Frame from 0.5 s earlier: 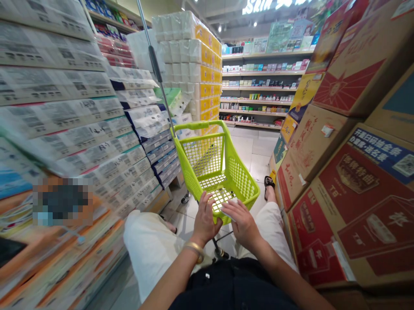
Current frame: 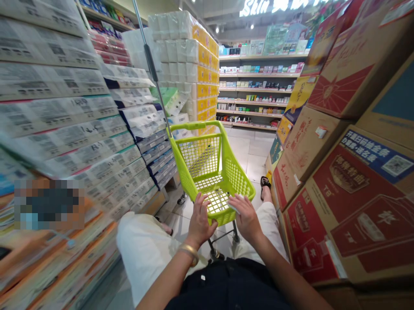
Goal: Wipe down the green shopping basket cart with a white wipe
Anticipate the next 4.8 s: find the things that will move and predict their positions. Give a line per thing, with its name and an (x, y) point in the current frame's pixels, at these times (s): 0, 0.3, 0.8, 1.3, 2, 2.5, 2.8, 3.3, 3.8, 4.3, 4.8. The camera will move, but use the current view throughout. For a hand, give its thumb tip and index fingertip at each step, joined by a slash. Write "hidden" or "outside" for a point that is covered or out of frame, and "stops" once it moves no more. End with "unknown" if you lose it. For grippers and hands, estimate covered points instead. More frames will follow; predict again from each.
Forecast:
green shopping basket cart: (210, 173) (209, 173) (209, 173) (209, 174) (202, 168) (203, 168) (204, 170) (206, 173) (210, 174) stops
white wipe: (233, 207) (234, 207) (226, 211) (232, 207) (214, 206) (220, 190) (218, 196) (219, 189) (223, 189) (222, 189) (220, 195)
left hand: (211, 219)/(212, 204) (211, 218)/(212, 204) (209, 219)/(210, 204) (206, 218)/(208, 202) (199, 211)/(205, 190) (204, 210)/(208, 206) (201, 213)/(204, 209) (197, 214)/(199, 216) (195, 210)/(195, 219) stops
right hand: (238, 212)/(226, 203) (240, 212)/(228, 202) (234, 216)/(222, 207) (235, 214)/(223, 207) (221, 213)/(207, 208) (226, 196)/(213, 196) (224, 199)/(212, 200) (226, 195)/(214, 194) (229, 194)/(215, 190) (228, 195)/(215, 191) (228, 199)/(213, 196)

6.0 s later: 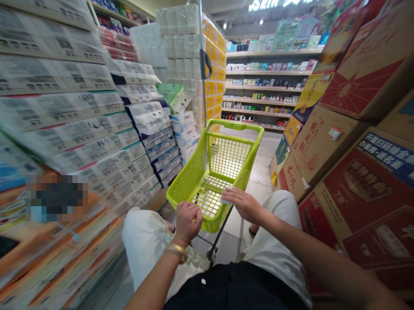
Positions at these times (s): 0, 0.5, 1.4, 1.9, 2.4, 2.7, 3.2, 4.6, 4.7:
white wipe: (226, 197) (229, 192) (224, 198) (226, 193) (226, 194) (217, 213) (218, 208) (224, 196) (222, 200)
right hand: (234, 201)/(219, 198) (237, 195)/(223, 192) (231, 202)/(218, 202) (232, 197)/(219, 194) (232, 199)/(219, 194) (225, 214)/(212, 214) (226, 212)/(212, 212) (230, 202)/(217, 200) (228, 206)/(216, 203)

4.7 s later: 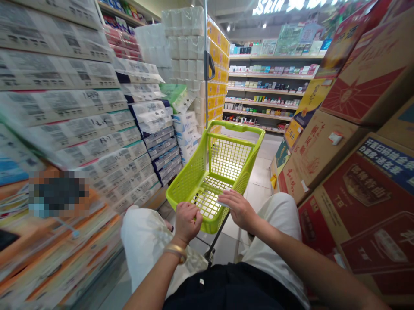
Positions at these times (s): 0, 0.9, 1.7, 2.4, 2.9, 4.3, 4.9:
green shopping basket cart: (217, 175) (216, 175) (216, 176) (217, 173) (217, 164) (212, 156) (217, 162)
white wipe: (223, 200) (226, 195) (222, 203) (220, 204) (217, 197) (220, 178) (223, 185)
left hand: (198, 210)/(198, 221) (199, 210)/(198, 220) (198, 211)/(197, 221) (197, 209)/(197, 219) (195, 199)/(195, 208) (188, 187)/(187, 194) (193, 195)/(191, 204)
right hand: (228, 206)/(216, 203) (231, 200)/(219, 198) (228, 206)/(216, 206) (227, 209)/(216, 204) (225, 198)/(214, 198) (226, 182)/(215, 174) (226, 185)/(215, 184)

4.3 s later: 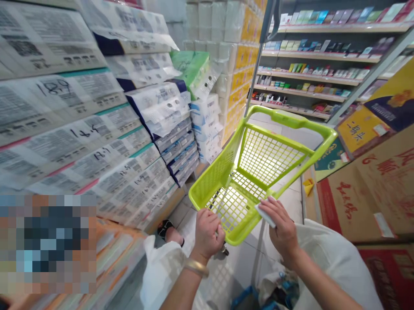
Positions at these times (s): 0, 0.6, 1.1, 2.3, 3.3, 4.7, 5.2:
green shopping basket cart: (252, 175) (262, 189) (268, 219) (268, 239) (265, 241) stops
white wipe: (265, 214) (274, 232) (266, 285) (266, 308) (281, 276) (271, 286) (264, 306)
left hand: (220, 224)/(219, 234) (229, 243)/(227, 256) (226, 278)/(223, 288) outside/(247, 305) outside outside outside
right hand: (273, 220)/(258, 206) (278, 232)/(262, 229) (271, 284)/(254, 286) (280, 300)/(258, 305) (290, 285)/(269, 282) (280, 291)/(259, 289) (278, 302)/(254, 306)

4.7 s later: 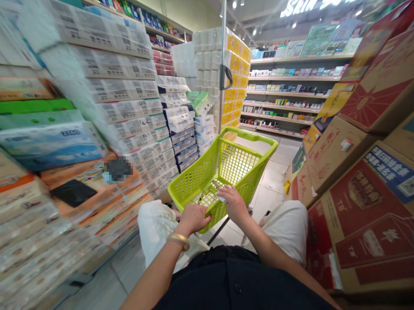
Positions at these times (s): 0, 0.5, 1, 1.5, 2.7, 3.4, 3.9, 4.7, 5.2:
white wipe: (222, 197) (216, 204) (214, 206) (216, 204) (216, 204) (233, 195) (235, 191) (223, 197) (230, 191)
left hand: (210, 215)/(205, 216) (211, 215)/(205, 216) (211, 215)/(205, 216) (211, 216)/(205, 217) (213, 215)/(207, 216) (215, 216)/(208, 220) (210, 214)/(201, 220) (214, 206)/(211, 206) (212, 205)/(209, 205)
right hand: (227, 201)/(215, 197) (224, 205)/(211, 201) (223, 208)/(210, 204) (225, 205)/(212, 202) (225, 205)/(212, 201) (238, 199)/(226, 192) (240, 196)/(229, 190) (228, 200)/(217, 194) (236, 195)/(224, 188)

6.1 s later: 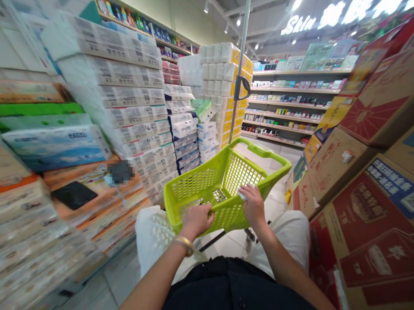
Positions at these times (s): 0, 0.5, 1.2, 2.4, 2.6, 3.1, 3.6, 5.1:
white wipe: (242, 194) (240, 194) (220, 207) (245, 193) (232, 200) (231, 200) (228, 202) (223, 208)
right hand: (247, 200)/(235, 191) (244, 199)/(233, 191) (230, 208)/(217, 202) (249, 199)/(238, 190) (237, 205)/(225, 198) (237, 205)/(225, 197) (234, 206)/(223, 199) (232, 210)/(219, 204)

